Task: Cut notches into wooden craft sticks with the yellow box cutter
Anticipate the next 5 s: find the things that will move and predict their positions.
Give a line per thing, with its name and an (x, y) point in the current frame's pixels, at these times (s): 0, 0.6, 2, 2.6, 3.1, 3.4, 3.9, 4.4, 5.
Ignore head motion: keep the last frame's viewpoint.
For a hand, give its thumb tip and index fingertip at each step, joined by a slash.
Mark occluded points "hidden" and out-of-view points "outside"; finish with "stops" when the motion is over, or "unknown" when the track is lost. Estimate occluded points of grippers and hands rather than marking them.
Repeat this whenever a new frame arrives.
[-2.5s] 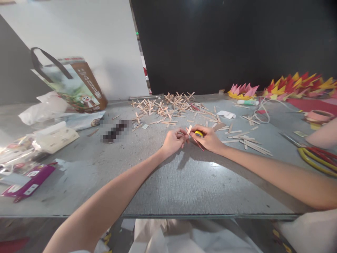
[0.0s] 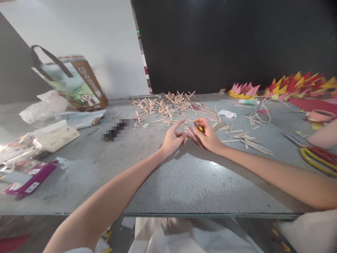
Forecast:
yellow box cutter: (201, 129) (200, 128) (196, 146) (192, 149) (189, 147) (183, 148) (192, 149) stops
wooden craft stick: (186, 129) (185, 130) (179, 153) stops
left hand: (188, 135)/(184, 120) (189, 135)/(185, 121) (182, 160)/(182, 147) stops
right hand: (194, 128)/(195, 124) (194, 127)/(194, 124) (195, 149)/(198, 150) (192, 152)/(198, 153) (190, 150)/(196, 148) (190, 148)/(194, 150) (192, 153)/(197, 151) stops

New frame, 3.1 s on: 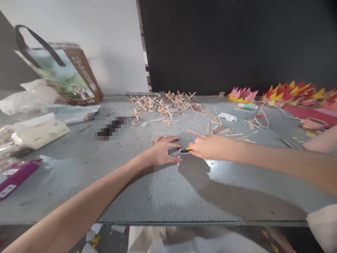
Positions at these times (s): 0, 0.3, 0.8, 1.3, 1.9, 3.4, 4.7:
wooden craft stick: (179, 155) (179, 155) (179, 155) (179, 155) (179, 154) (179, 155) (176, 145)
left hand: (182, 163)/(183, 149) (182, 162)/(183, 151) (183, 162)/(183, 149) (183, 162)/(183, 148) (182, 162)/(183, 148) (182, 162)/(183, 148) (180, 152)/(177, 138)
right hand: (192, 152)/(197, 150) (191, 150)/(196, 152) (193, 155)/(197, 153) (193, 155)/(197, 155) (194, 156)/(197, 154) (193, 154)/(196, 153) (191, 152)/(183, 145)

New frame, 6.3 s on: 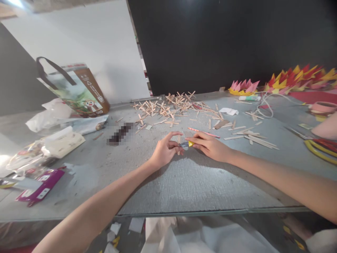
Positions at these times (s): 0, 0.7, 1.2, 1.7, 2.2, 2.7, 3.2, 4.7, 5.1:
left hand: (181, 149)/(182, 136) (181, 148)/(183, 135) (180, 150)/(184, 137) (180, 150)/(184, 136) (181, 150)/(184, 137) (180, 150)/(184, 138) (181, 151)/(186, 137) (187, 149)/(184, 154) (188, 150)/(185, 155)

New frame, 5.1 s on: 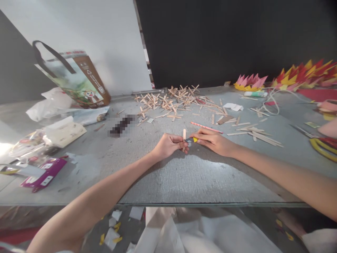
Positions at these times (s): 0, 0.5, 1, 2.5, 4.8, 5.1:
yellow box cutter: (195, 140) (196, 140) (196, 140) (202, 131) (195, 140) (193, 140)
wooden craft stick: (184, 138) (185, 138) (184, 139) (182, 139) (187, 149) (186, 148)
left hand: (191, 144)/(187, 149) (190, 143)/(186, 149) (189, 143)/(186, 150) (187, 141)/(185, 127) (190, 157)/(189, 143) (190, 156)/(189, 144)
right hand: (199, 142)/(188, 136) (199, 142)/(189, 136) (199, 142)/(188, 136) (206, 134)/(196, 130) (199, 138)/(191, 142) unknown

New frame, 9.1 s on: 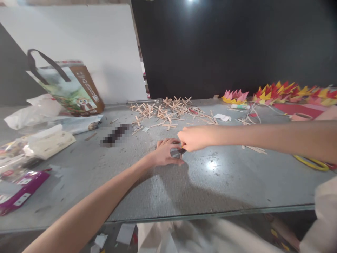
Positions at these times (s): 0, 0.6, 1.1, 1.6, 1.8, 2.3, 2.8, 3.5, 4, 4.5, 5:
yellow box cutter: (183, 150) (184, 149) (191, 149) (199, 148) (194, 149) (190, 153) (190, 153) (190, 154) (185, 154) stops
wooden craft stick: (181, 157) (180, 156) (181, 155) (185, 162) stops
left hand: (185, 164)/(184, 153) (185, 164)/(183, 155) (184, 164)/(184, 149) (181, 154)/(180, 157) (183, 152)/(185, 152) (185, 169)/(187, 152) stops

